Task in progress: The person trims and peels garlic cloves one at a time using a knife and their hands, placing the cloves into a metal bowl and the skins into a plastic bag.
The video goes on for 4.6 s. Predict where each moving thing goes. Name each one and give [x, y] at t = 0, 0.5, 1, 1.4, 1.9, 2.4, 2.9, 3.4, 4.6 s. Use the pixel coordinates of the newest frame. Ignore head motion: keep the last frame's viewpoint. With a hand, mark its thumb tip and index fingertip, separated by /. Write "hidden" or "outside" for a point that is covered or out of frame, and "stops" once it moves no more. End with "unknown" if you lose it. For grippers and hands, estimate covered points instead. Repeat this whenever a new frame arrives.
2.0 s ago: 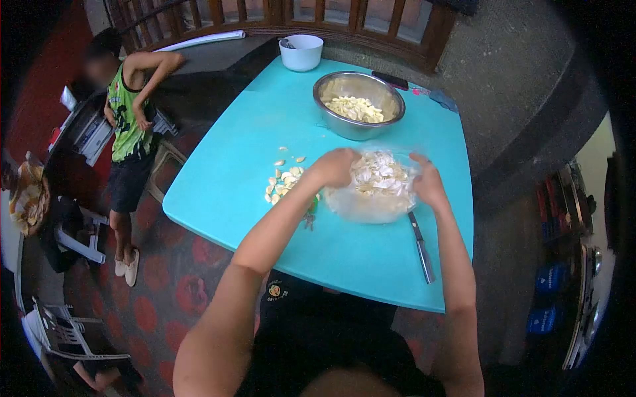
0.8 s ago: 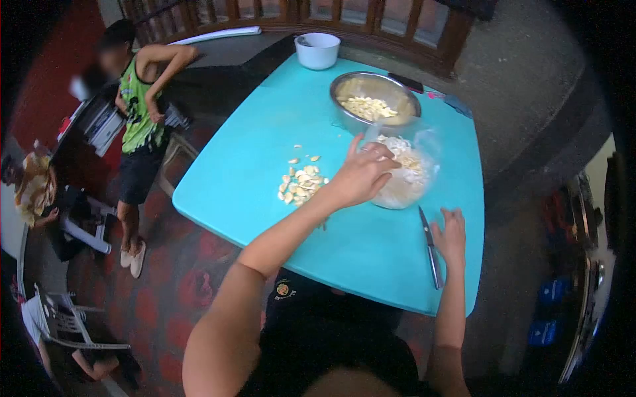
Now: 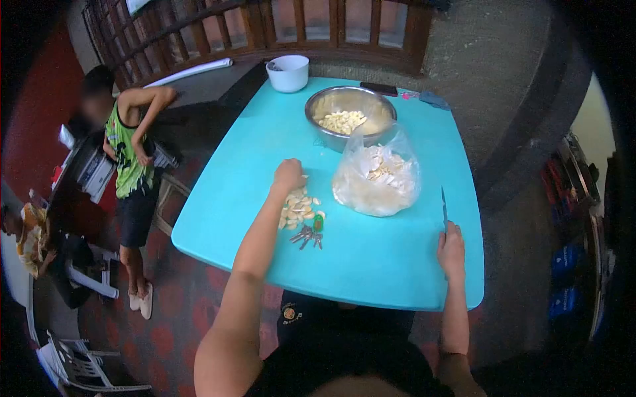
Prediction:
black-handled knife: [446, 224] [402, 161] [389, 144] [389, 143] [394, 145] [394, 146] [394, 152] stops
garlic clove: [304, 177] [384, 137] [384, 135] [382, 136] [385, 136] [384, 133] stops
left hand: [301, 178]/[296, 172] [386, 146]/[386, 134] [380, 137]/[379, 133] [377, 135]/[377, 133] [378, 134]/[379, 132] [380, 133]/[381, 128] [383, 142]/[385, 133] [382, 143]/[384, 133] [382, 139]/[384, 126]
right hand: [445, 234]/[449, 223] [402, 148]/[391, 146] [391, 151]/[389, 136] [390, 149]/[386, 136] [395, 144]/[390, 141] [394, 144]/[389, 138] [394, 149]/[387, 137] [394, 150]/[386, 141] [389, 152]/[384, 136]

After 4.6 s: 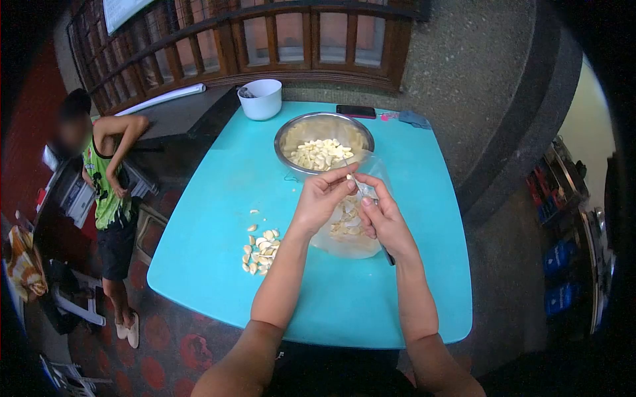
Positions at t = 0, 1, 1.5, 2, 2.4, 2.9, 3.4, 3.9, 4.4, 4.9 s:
left hand: [354, 183]/[356, 166] [351, 182]/[353, 171] [351, 182]/[347, 171] [352, 184]/[350, 173] [349, 182]/[347, 171] [351, 184]/[347, 174] [351, 180]/[353, 169] [342, 176]/[345, 166] [349, 177]/[349, 168] [350, 178]/[350, 170]

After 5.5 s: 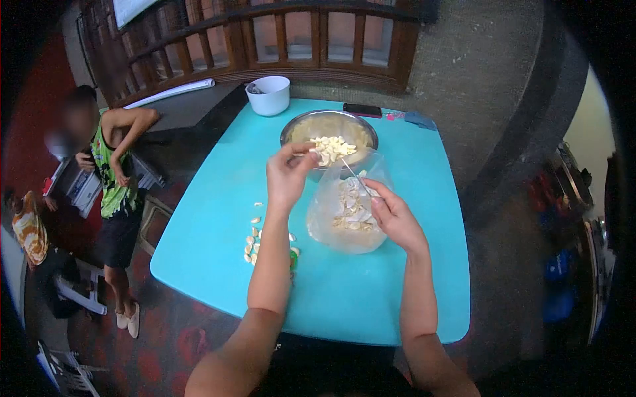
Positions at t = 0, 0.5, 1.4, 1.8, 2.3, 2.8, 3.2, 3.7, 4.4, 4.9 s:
garlic clove: [255, 219] [255, 219] [311, 178] [355, 174] [349, 172] [355, 173] [361, 180] [361, 173] [358, 174] [355, 171]
left hand: [314, 156]/[311, 145] [266, 166]/[264, 166] [306, 178]/[311, 173] [356, 182]/[352, 171] [353, 178]/[350, 167] [356, 179]/[351, 170] [359, 182]/[357, 175] [364, 179]/[361, 168] stops
right hand: [372, 201]/[362, 185] [368, 204]/[364, 191] [368, 200]/[361, 184] [373, 199]/[364, 177] [371, 197]/[365, 174] [369, 196]/[363, 174] [369, 191]/[365, 181] [374, 185]/[367, 178] [371, 193]/[366, 172] [379, 189]/[371, 176]

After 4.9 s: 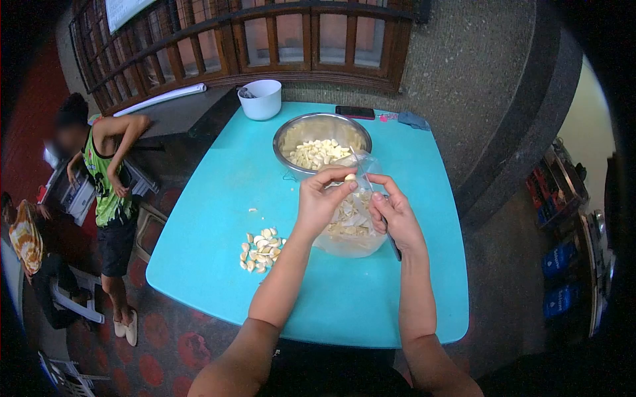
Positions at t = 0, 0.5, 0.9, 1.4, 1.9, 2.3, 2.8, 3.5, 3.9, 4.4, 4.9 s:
garlic clove: [350, 177] [354, 183] [356, 182] [357, 181] [352, 177] [356, 181] [355, 181] [350, 179] [356, 181] [320, 160] hidden
left hand: [355, 185]/[353, 170] [358, 191]/[352, 180] [356, 189]/[353, 182] [357, 188]/[353, 181] [352, 184]/[348, 175] [354, 187]/[354, 177] [356, 188]/[355, 174] [353, 185]/[350, 175] [356, 189]/[354, 179] [323, 169]/[320, 161] [275, 170]/[275, 167]
right hand: [374, 194]/[366, 180] [373, 200]/[364, 179] [373, 200]/[364, 182] [374, 199]/[363, 181] [374, 198]/[363, 181] [376, 201]/[363, 181] [374, 200]/[363, 180] [378, 198]/[369, 177] [376, 197]/[364, 184] [374, 200]/[364, 187] [375, 207]/[367, 194]

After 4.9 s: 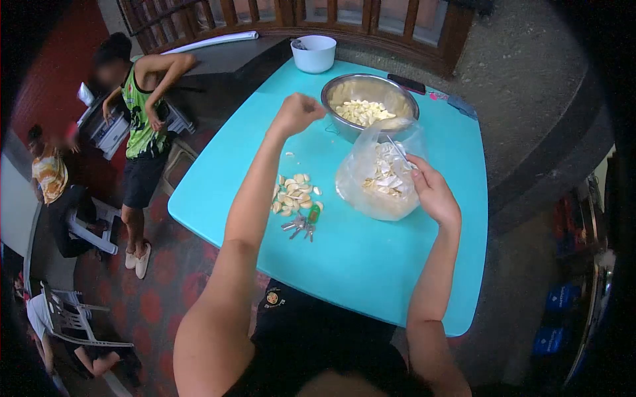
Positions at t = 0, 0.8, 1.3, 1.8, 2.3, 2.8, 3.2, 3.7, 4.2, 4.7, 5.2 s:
black-handled knife: [409, 165] [407, 165] [409, 161] [408, 157] stops
garlic clove: hidden [307, 176] [376, 135] [397, 136] [398, 137] [403, 132] [394, 126] [398, 133] [395, 127] [399, 132] [399, 133]
left hand: [320, 116]/[321, 113] [308, 176]/[307, 172] [377, 138]/[376, 132] [395, 138]/[392, 134] [396, 142]/[394, 135] [401, 138]/[401, 128] [395, 134]/[398, 124] [397, 139]/[399, 126] [397, 133]/[401, 123] [399, 139]/[404, 128] [398, 138]/[403, 125]
right hand: [414, 170]/[409, 156] [411, 171]/[410, 152] [406, 161]/[402, 140] [406, 157]/[401, 139] [406, 153]/[401, 139] [410, 148]/[406, 136] [411, 148]/[405, 135] stops

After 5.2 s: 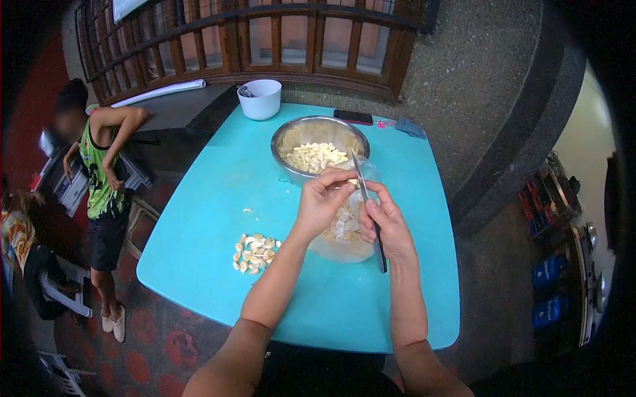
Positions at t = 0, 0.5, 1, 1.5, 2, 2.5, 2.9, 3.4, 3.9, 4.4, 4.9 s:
black-handled knife: [366, 200] [367, 200] [363, 203] [371, 200] [367, 201] [371, 202] [371, 202] [377, 203] [365, 209] stops
garlic clove: [353, 182] [345, 176] [351, 182] [348, 178] [353, 181] [355, 184] [352, 190] [343, 188] [291, 145] hidden hidden
left hand: [353, 188]/[356, 173] [347, 182]/[347, 167] [354, 190]/[355, 173] [349, 186]/[351, 173] [352, 187]/[352, 174] [352, 190]/[355, 176] [343, 192]/[353, 181] [347, 191]/[347, 177] [298, 149]/[297, 145] [238, 231]/[241, 228] [241, 232]/[242, 223]
right hand: [369, 201]/[361, 186] [370, 200]/[362, 183] [365, 203]/[357, 184] [373, 198]/[367, 180] [369, 200]/[362, 184] [375, 202]/[365, 188] [377, 201]/[365, 188] [375, 199]/[369, 183] [366, 214]/[359, 199] stops

